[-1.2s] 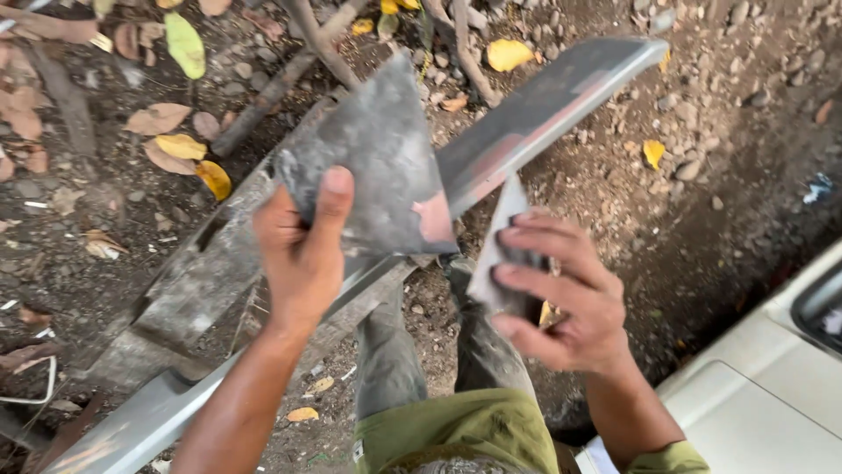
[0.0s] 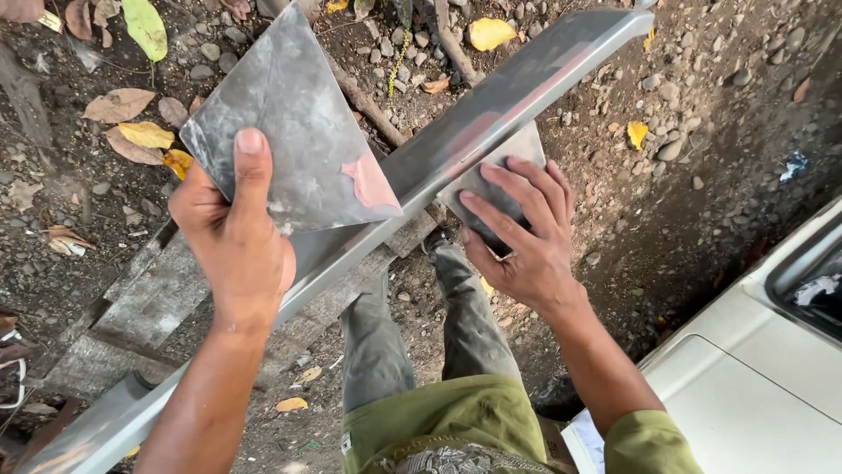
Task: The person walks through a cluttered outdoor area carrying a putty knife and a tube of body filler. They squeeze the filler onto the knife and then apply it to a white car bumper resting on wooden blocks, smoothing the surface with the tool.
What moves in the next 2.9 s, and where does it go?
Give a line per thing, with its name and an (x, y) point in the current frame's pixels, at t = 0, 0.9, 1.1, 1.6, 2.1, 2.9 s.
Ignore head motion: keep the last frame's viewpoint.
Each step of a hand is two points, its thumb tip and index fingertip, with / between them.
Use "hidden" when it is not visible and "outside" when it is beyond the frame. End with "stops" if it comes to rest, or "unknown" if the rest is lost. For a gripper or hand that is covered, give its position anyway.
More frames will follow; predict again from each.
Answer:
small metal putty scraper with black grip: (497, 188) (499, 190) (494, 184) (490, 195) (493, 193) (505, 211)
left hand: (249, 142)/(269, 144) (255, 144)/(273, 169) (258, 147)/(277, 180) (256, 145)/(275, 162) (258, 148)/(277, 176) (259, 144)/(277, 173)
right hand: (468, 229)/(465, 198) (473, 231)/(469, 200) (468, 226)/(463, 194) (464, 234)/(461, 204) (467, 234)/(463, 203) (478, 247)/(473, 217)

